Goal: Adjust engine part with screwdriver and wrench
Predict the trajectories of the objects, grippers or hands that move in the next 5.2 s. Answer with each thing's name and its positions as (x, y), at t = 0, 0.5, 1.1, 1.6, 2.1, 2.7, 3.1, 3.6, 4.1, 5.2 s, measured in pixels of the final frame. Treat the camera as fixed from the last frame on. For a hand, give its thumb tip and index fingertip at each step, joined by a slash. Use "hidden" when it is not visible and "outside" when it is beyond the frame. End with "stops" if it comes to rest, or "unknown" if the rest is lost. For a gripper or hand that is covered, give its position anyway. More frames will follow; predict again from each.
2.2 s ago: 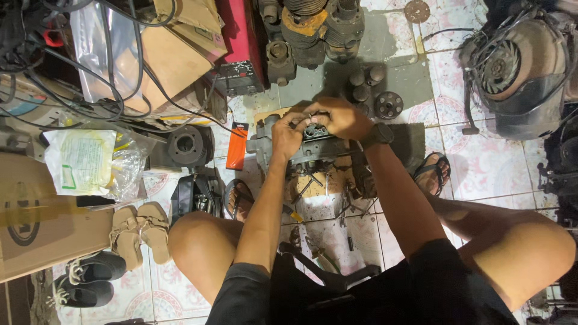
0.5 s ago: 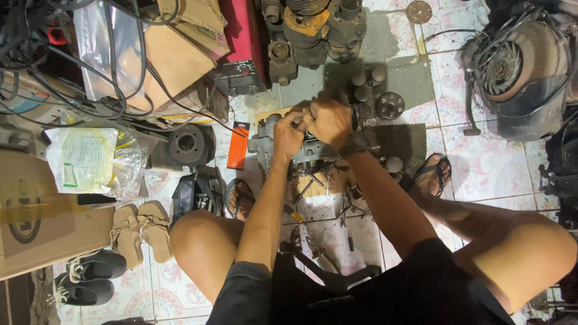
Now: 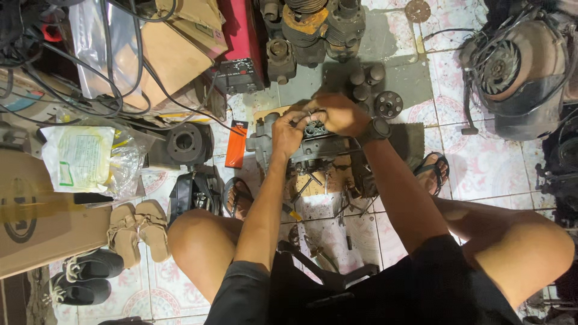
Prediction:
small screwdriver: (312, 114) (310, 108) (309, 101) (312, 102) (312, 104) (311, 106) (310, 108) (323, 93) (331, 97) (326, 101)
left hand: (308, 120)/(308, 115) (308, 121)/(307, 116) (297, 125)/(307, 115) (293, 123)/(306, 115) (297, 124)/(306, 116) (295, 125)/(307, 117) (303, 123)/(307, 117) (296, 122)/(306, 115) stops
right hand: (309, 116)/(305, 110) (301, 113)/(310, 109) (305, 102)/(304, 94) (309, 115)/(312, 104) (309, 112)/(308, 104) (306, 113)/(317, 112) (307, 112)/(309, 107) (323, 90)/(316, 92) (330, 94)/(331, 93) (321, 100)/(323, 101)

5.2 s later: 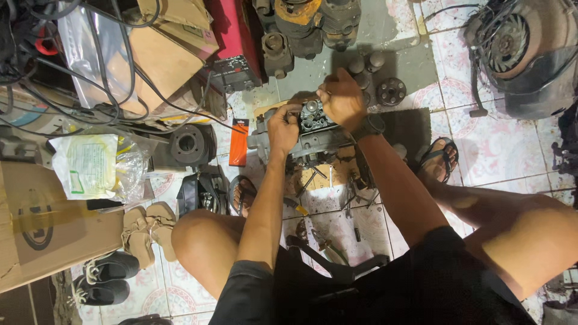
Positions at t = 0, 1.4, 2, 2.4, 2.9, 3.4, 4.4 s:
right hand: (317, 92)/(319, 93) (316, 92)/(318, 87) (320, 87)/(329, 89) (326, 96)/(325, 95) (328, 95)/(332, 95) (314, 90)/(327, 89) (317, 93)/(321, 89)

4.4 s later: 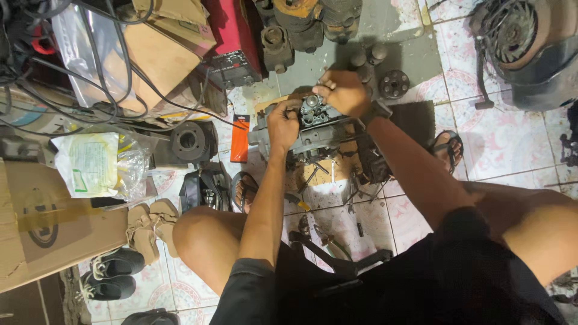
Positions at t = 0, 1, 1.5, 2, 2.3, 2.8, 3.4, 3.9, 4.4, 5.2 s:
small screwdriver: (325, 84) (323, 82) (321, 77) (321, 73) (321, 75) (326, 76) (326, 81) (325, 82) (305, 91) (303, 95)
right hand: (316, 86)/(321, 82) (323, 94)/(327, 93) (327, 90)/(325, 94) (325, 86)/(333, 97) (329, 90)/(326, 94) (333, 93)/(320, 92) (331, 96)/(328, 90) (333, 97)/(326, 95) (309, 93)/(308, 102) (307, 106)/(307, 108)

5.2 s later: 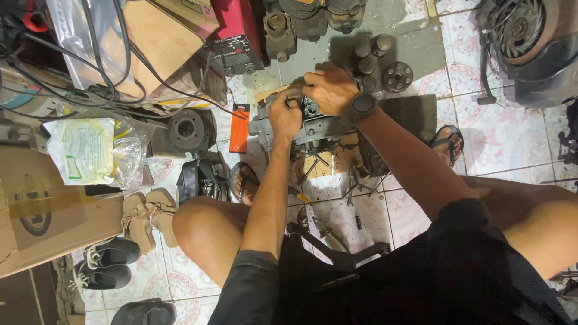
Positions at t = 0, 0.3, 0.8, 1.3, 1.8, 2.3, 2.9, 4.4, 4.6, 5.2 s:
small screwdriver: (309, 83) (309, 85) (312, 86) (312, 88) (416, 80) hidden hidden hidden hidden hidden
small steel wrench: hidden hidden hidden hidden hidden hidden hidden (347, 80) (341, 79) (335, 84)
left hand: (291, 102)/(301, 95) (291, 103)/(301, 95) (291, 102)/(300, 94) (292, 99)/(300, 93) (306, 94)/(308, 91) (372, 158)/(366, 161) (358, 166)/(357, 168) (308, 88)/(310, 83) stops
right hand: (312, 95)/(312, 97) (312, 95)/(312, 102) (308, 99)/(314, 95) (308, 98)/(313, 95) (417, 76)/(414, 83) (352, 160)/(353, 168) (383, 151)/(387, 152) (341, 80)/(348, 75) (333, 80)/(336, 74) (332, 86)/(331, 79)

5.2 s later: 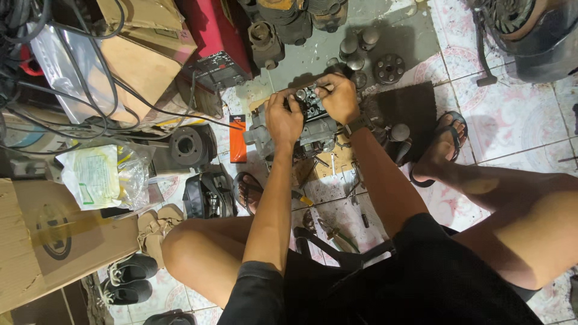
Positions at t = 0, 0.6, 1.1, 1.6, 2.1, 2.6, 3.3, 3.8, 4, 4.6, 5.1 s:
left hand: (291, 98)/(294, 92) (306, 103)/(302, 85) (311, 99)/(309, 87) stops

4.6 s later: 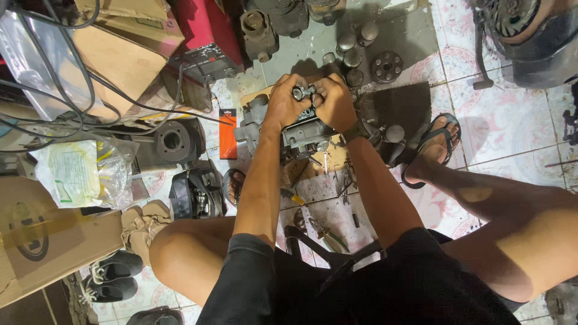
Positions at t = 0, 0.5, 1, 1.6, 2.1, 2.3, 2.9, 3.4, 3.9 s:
small steel wrench: (313, 93) (314, 94) (314, 96) (315, 95) (314, 96) (314, 95) (314, 95) (321, 81) (351, 173)
right hand: (315, 97)/(314, 90) (316, 93)/(316, 87) (316, 95)/(317, 84) (326, 94)/(316, 88) (316, 93)/(316, 86) (317, 92)/(317, 86) (327, 95)/(315, 86) (333, 82)/(329, 82) (346, 179)/(347, 183)

